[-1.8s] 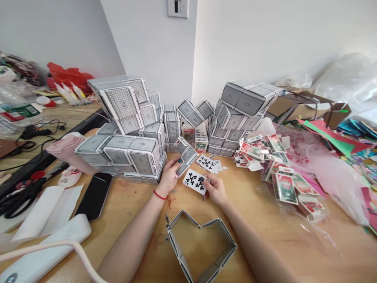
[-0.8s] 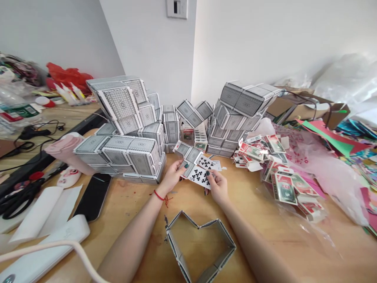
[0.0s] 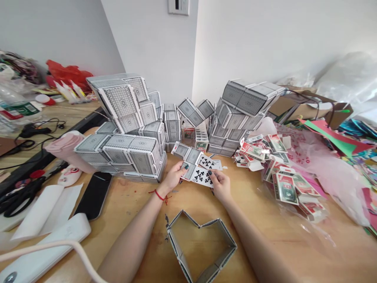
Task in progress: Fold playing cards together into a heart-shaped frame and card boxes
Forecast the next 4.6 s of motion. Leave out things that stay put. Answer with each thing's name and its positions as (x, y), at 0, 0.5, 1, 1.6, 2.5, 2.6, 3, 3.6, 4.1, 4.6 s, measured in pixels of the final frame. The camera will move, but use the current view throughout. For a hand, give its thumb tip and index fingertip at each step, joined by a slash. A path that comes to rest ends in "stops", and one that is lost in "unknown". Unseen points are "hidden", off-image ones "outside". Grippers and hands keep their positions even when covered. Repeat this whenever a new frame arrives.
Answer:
left hand: (189, 169)/(192, 164) (187, 165)/(188, 161) (187, 166)/(188, 162) (186, 166)/(187, 160) (185, 165)/(186, 159) (184, 164)/(186, 158) (183, 163)/(185, 157) (185, 165)/(187, 160) (187, 166)/(189, 162) (192, 172)/(191, 165)
right hand: (209, 172)/(206, 174) (213, 173)/(210, 175) (211, 173)/(209, 175) (210, 178)/(207, 174) (209, 179)/(206, 175) (206, 179)/(204, 177) (201, 177)/(201, 179) (201, 177)/(203, 180) stops

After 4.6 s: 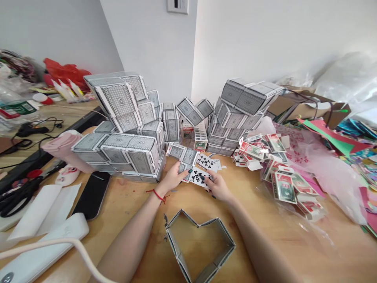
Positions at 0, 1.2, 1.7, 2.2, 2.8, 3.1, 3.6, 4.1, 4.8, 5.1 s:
L-shaped folded card panel: (184, 157) (188, 160) (189, 161) (191, 161) (191, 162) (192, 161) (184, 156) (184, 156) (185, 157) (189, 159)
clubs playing card: (199, 178) (200, 184) (201, 185) (201, 187) (202, 187) (202, 187) (201, 176) (201, 175) (201, 177) (203, 178)
left hand: (191, 171)/(190, 165) (191, 175)/(190, 172) (192, 175)/(193, 170) (193, 176)/(194, 173) (196, 178)/(196, 172) (195, 176)/(195, 171) (190, 170)/(189, 165) (189, 169)/(189, 164) (191, 171)/(191, 163) (195, 174)/(194, 167)
right hand: (202, 177)/(204, 180) (200, 180)/(200, 185) (201, 181)/(203, 187) (199, 179)/(200, 185) (199, 179)/(202, 186) (200, 178)/(202, 182) (203, 176)/(202, 188) (202, 174)/(201, 187) (200, 176)/(203, 190) (199, 176)/(201, 190)

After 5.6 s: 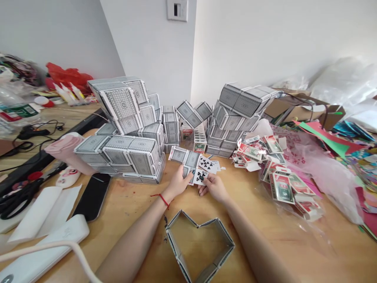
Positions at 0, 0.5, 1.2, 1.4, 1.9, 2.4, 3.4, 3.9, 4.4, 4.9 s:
L-shaped folded card panel: (186, 160) (190, 162) (190, 164) (190, 163) (189, 164) (186, 161) (192, 163) (192, 163) (195, 163) (197, 164)
left hand: (191, 173)/(190, 169) (193, 176)/(193, 171) (187, 175)/(190, 182) (190, 175)/(190, 177) (191, 174)/(190, 175) (192, 171)/(191, 169) (197, 182)/(195, 174) (196, 181)/(193, 175) (199, 186)/(198, 175) (198, 188)/(199, 176)
right hand: (200, 177)/(202, 183) (197, 179)/(200, 188) (201, 176)/(203, 182) (201, 177)/(202, 183) (197, 178)/(196, 181) (198, 174)/(195, 176) (195, 175)/(198, 187) (196, 177)/(201, 188) (199, 177)/(203, 180) (198, 180)/(202, 180)

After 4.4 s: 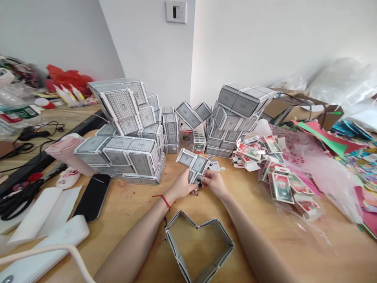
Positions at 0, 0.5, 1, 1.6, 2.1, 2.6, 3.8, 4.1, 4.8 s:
L-shaped folded card panel: (194, 164) (196, 164) (196, 165) (195, 165) (190, 162) (198, 162) (200, 172) (204, 172) (217, 165)
left hand: (198, 186)/(197, 176) (197, 188)/(198, 176) (196, 189)/(197, 179) (197, 185)/(197, 177) (198, 180)/(196, 171) (197, 178)/(195, 167) (191, 173)/(189, 163) (190, 173)/(187, 163) (198, 221)/(197, 218)
right hand: (198, 178)/(203, 180) (197, 180)/(201, 180) (198, 178)/(202, 181) (196, 178)/(200, 178) (198, 172)/(200, 172) (202, 176)/(201, 169) (210, 172)/(201, 176) (216, 171)/(213, 174) (229, 165)/(222, 159)

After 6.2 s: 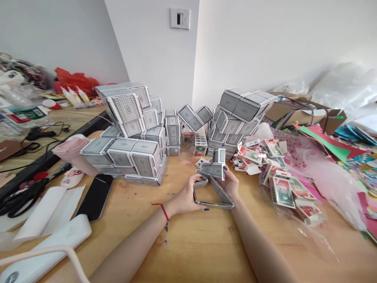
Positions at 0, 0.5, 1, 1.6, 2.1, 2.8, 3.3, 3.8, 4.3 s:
L-shaped folded card panel: (214, 166) (229, 166) (200, 177) (198, 174) (196, 164) (202, 173) stops
heart-shaped card frame: (211, 193) (201, 183) (195, 186) (195, 187) (196, 191) stops
left hand: (207, 211)/(202, 178) (192, 196)/(191, 177) (191, 198)/(189, 175) (187, 190)/(191, 177) (187, 171)/(185, 173) (186, 186)/(182, 185) stops
right hand: (224, 169)/(220, 164) (236, 166)/(235, 155) (202, 189)/(196, 168) (199, 182)/(194, 169) (196, 173)/(202, 148) (206, 186)/(209, 174) (206, 188)/(208, 176) stops

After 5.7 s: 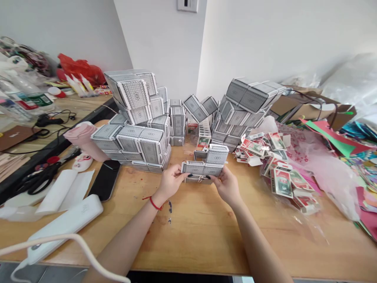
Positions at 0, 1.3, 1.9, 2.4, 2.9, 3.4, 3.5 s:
left hand: (189, 174)/(184, 176) (189, 174)/(184, 176) (188, 175)/(188, 178) stops
right hand: (211, 177)/(211, 167) (211, 176)/(211, 167) (212, 176)/(212, 167) (211, 177)/(211, 169) (213, 176)/(212, 174) stops

